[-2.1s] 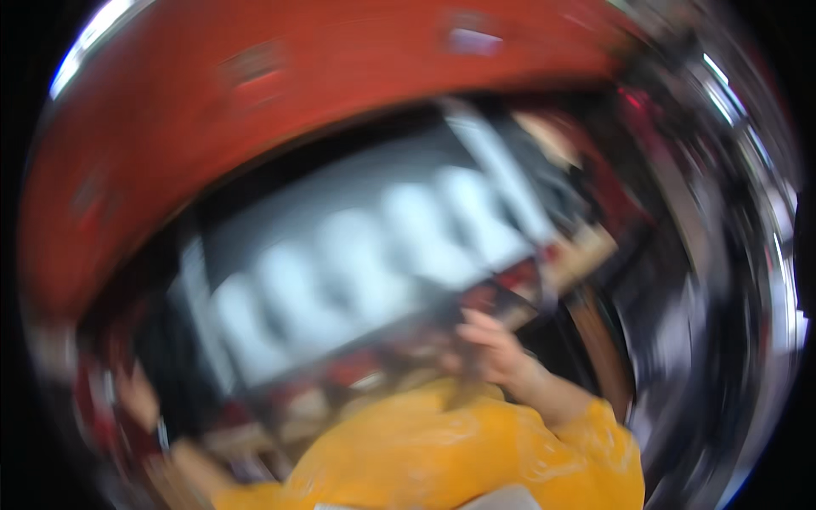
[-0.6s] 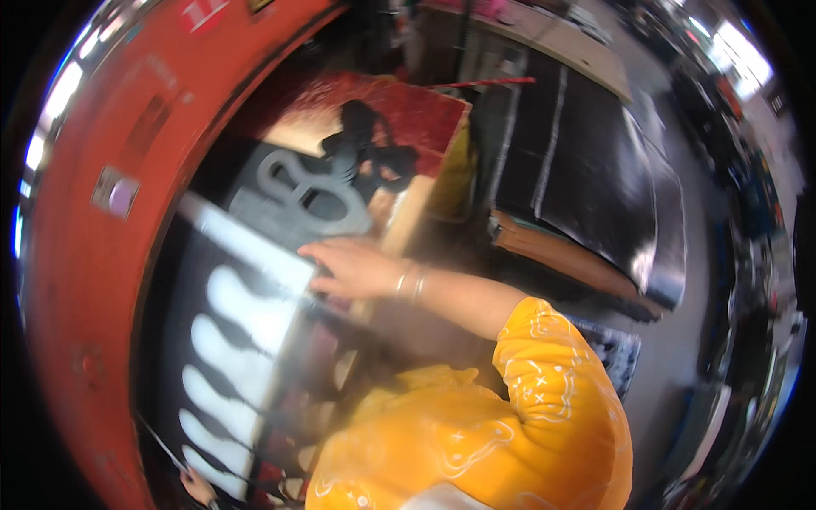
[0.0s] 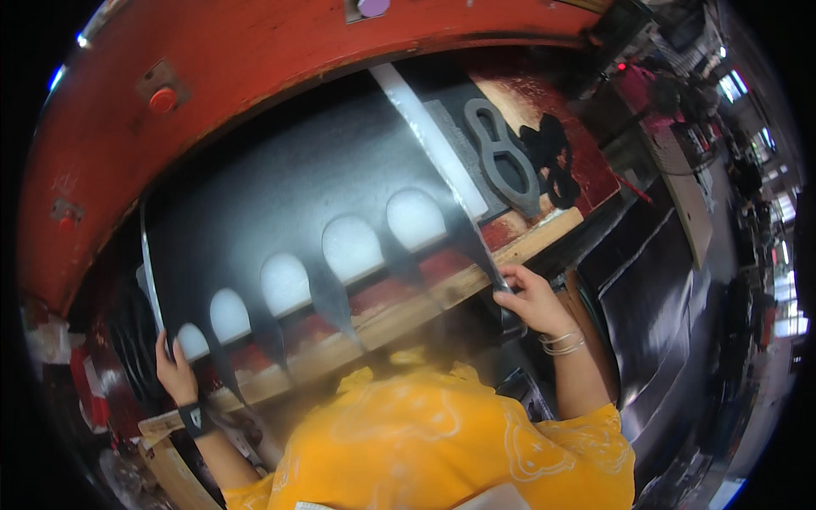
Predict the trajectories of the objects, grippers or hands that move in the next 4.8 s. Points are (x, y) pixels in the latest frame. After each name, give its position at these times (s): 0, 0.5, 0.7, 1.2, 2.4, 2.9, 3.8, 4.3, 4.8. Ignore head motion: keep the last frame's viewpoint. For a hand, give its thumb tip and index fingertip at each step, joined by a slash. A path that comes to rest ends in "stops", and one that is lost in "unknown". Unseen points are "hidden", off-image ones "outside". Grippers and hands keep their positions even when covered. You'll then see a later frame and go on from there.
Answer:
large black leather sheet with cut-outs: (300, 204) (263, 233) (236, 243) (207, 191) stops
grey metal cutting die: (502, 156) (490, 135) (470, 148) (144, 262) (127, 234) (127, 234) (127, 234) (162, 197) (178, 195)
red sliding press table with wooden edge: (370, 319) (370, 319) (370, 319) (370, 319) (309, 290) (279, 233) (276, 275) (292, 311) (276, 306)
left hand: (173, 339)/(163, 328) (191, 339)/(174, 321) (194, 335)/(178, 318) (204, 331)/(187, 316) (215, 309)/(209, 302) (208, 243)/(203, 236) (226, 283)/(216, 280) (266, 334)/(254, 335) (248, 320)/(242, 322)
right hand: (500, 287)/(500, 261) (501, 182)/(502, 141) (480, 159)/(478, 121) (186, 292)/(172, 252) (391, 15)/outside (428, 56)/(441, 48) (250, 198)/(257, 168) (229, 234)/(209, 196) (256, 179)/(244, 144)

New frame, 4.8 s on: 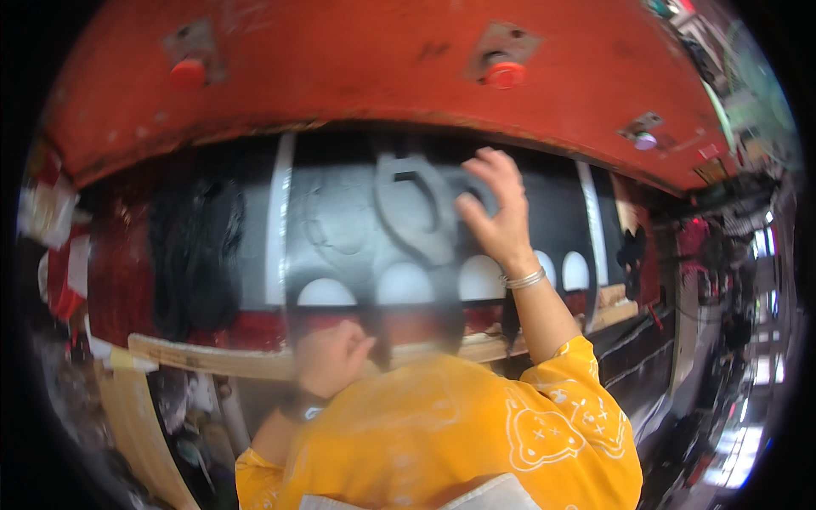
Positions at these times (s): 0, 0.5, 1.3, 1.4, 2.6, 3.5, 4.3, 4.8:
grey metal cutting die: (413, 198) (413, 198) (413, 198) (413, 198) (413, 198) hidden (485, 181) (518, 209)
red sliding press table with wooden edge: (421, 342) (440, 279) (442, 276) (434, 288) (435, 335) (441, 238) (445, 312) (448, 376)
left hand: (372, 341)/(360, 338) (309, 255)/(297, 258) (324, 252)/(311, 255) (332, 270)/(318, 273) (342, 331)/(326, 337) (328, 214)/(310, 221) (332, 299)/(318, 307) (346, 379)/(331, 383)
right hand: (462, 205)/(471, 162) (641, 150)/(656, 161) (474, 290)/(488, 267) (488, 291)/(495, 273) (593, 165)/(622, 154) (518, 220)/(521, 211) (491, 220)/(506, 184) (508, 254)/(511, 206)

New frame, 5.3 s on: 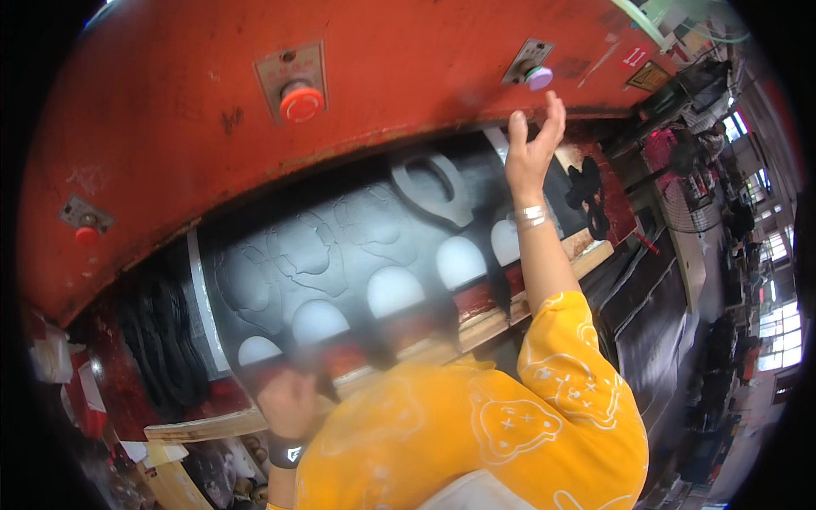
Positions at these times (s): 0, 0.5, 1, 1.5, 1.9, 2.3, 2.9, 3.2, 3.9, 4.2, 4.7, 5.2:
grey metal cutting die: (431, 185) (418, 162) (407, 142) (397, 125) (435, 107) (469, 143) stops
red sliding press table with wooden edge: (414, 344) (384, 277) (380, 282) (390, 292) (387, 292) (385, 288) (383, 283) (368, 282) (318, 377) stops
left hand: (307, 376)/(297, 387) (266, 297)/(257, 313) (267, 295)/(258, 316) (272, 313)/(260, 325) (267, 316)/(256, 323) (270, 309)/(257, 319) (270, 304)/(260, 318) (278, 299)/(267, 309) (291, 314)/(283, 319) (137, 428)/(137, 427) (97, 423)/(100, 422) (90, 446)/(90, 441)
right hand: (513, 113)/(551, 92) (486, 155)/(490, 137) (434, 274)/(431, 269) (395, 149)/(408, 103) (437, 134)/(432, 102) (469, 106)/(481, 82) (532, 82)/(576, 72) (524, 201)/(523, 200) (452, 217)/(460, 197) (257, 378)/(240, 362) (237, 408)/(243, 395) (263, 406)/(264, 395)

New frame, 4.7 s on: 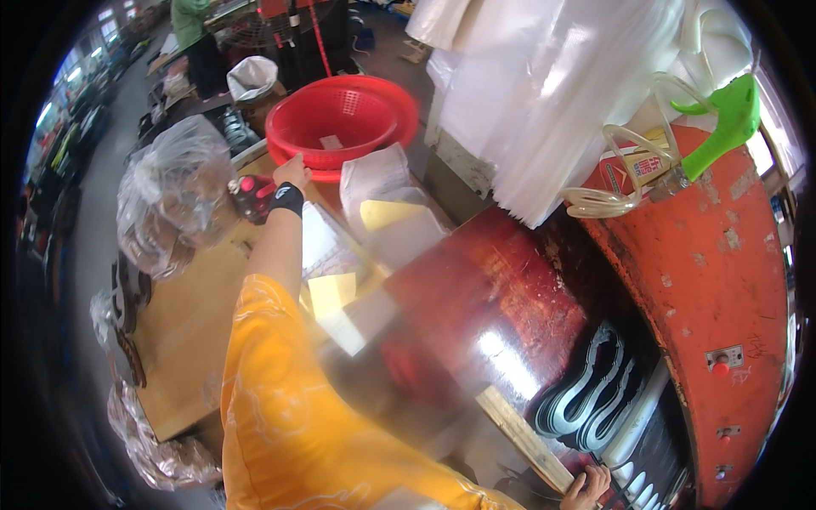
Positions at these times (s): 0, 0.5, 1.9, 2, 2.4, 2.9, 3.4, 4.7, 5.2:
red perforated plastic basket: (338, 121) (313, 82) (449, 483) (460, 497) outside outside outside outside outside
small bunch of black cut pieces: (661, 501) (661, 501) (661, 501) (661, 501) (661, 501) (661, 501) (661, 501) outside outside
left hand: (300, 151)/(301, 156) (262, 135)/(267, 134) (393, 442)/(388, 440) (414, 451)/(408, 452) (464, 484)/(462, 479) outside outside outside outside
right hand: (587, 470)/(592, 465) (583, 478)/(586, 473) outside/(445, 502) outside outside outside outside outside outside

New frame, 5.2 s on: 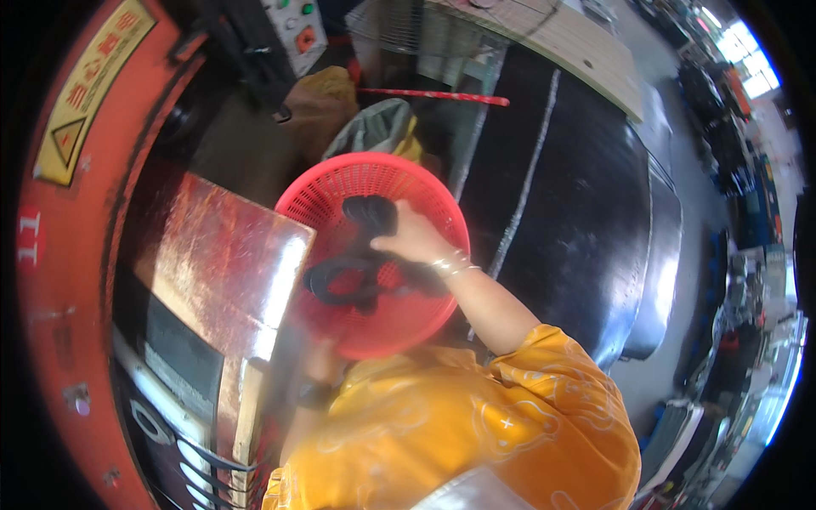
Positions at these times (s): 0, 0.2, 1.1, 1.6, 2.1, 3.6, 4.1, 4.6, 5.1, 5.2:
red perforated plastic basket: (372, 255) (371, 252) (432, 130) (367, 147) (381, 200) (392, 196) (380, 178) hidden hidden hidden
small bunch of black cut pieces: (354, 252) (361, 256) (424, 148) (354, 142) (366, 188) (387, 183) (378, 169) hidden hidden hidden
red sliding press table with wooden edge: (236, 459) (236, 459) (236, 459) (236, 459) (236, 459) (236, 459) (236, 459) (236, 459) (267, 485) (270, 491)
left hand: (336, 341)/(331, 322) (332, 337)/(330, 318) (336, 304)/(337, 292) (349, 386)/(346, 380) (366, 400)/(362, 397) (369, 414)/(370, 414) (363, 386)/(364, 384) (287, 501)/(285, 496) outside outside
right hand: (370, 247)/(392, 206) (381, 260)/(398, 208) (466, 181)/(462, 176) (394, 187)/(394, 184) (403, 234)/(403, 234) (412, 230)/(414, 231) (393, 224)/(389, 222) (257, 359)/(243, 347) (277, 446)/(274, 439) (246, 444)/(240, 429)

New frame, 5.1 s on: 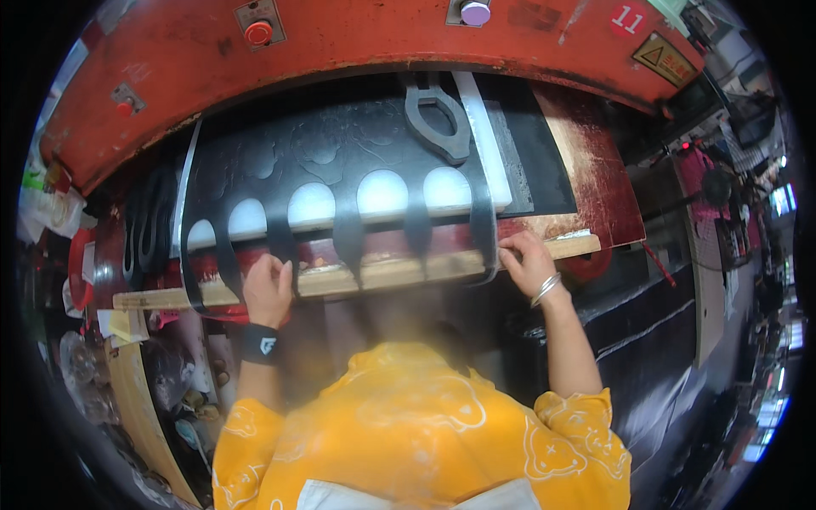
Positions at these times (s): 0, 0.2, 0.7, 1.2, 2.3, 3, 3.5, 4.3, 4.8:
large black leather sheet with cut-outs: (319, 159) (319, 159) (328, 167) (341, 179) (370, 182) (330, 195) (325, 191) (315, 179) (279, 186)
grey metal cutting die: (435, 117) (435, 117) (441, 106) (548, 175) stops
black sole-shaped leather cut-outs: hidden hidden hidden hidden (348, 55) (358, 97) (295, 91) (308, 242) (245, 263)
red sliding press table with wooden edge: (376, 265) (379, 276) (355, 316) stops
left hand: (285, 265)/(276, 272) (286, 273)/(277, 278) (180, 266)/(166, 254) (170, 212)/(168, 200) (304, 83)/(323, 46) (350, 126)/(366, 101) (243, 44)/(257, 30) (287, 226)/(311, 198) (238, 265)/(253, 234)
right hand: (505, 251)/(506, 246) (509, 217)/(512, 208) (453, 143)/(456, 108) (514, 219)/(523, 225) (499, 227)/(501, 228) (437, 216)/(444, 226) (341, 252)/(350, 271) (344, 262)/(361, 272) (274, 252)/(281, 271)

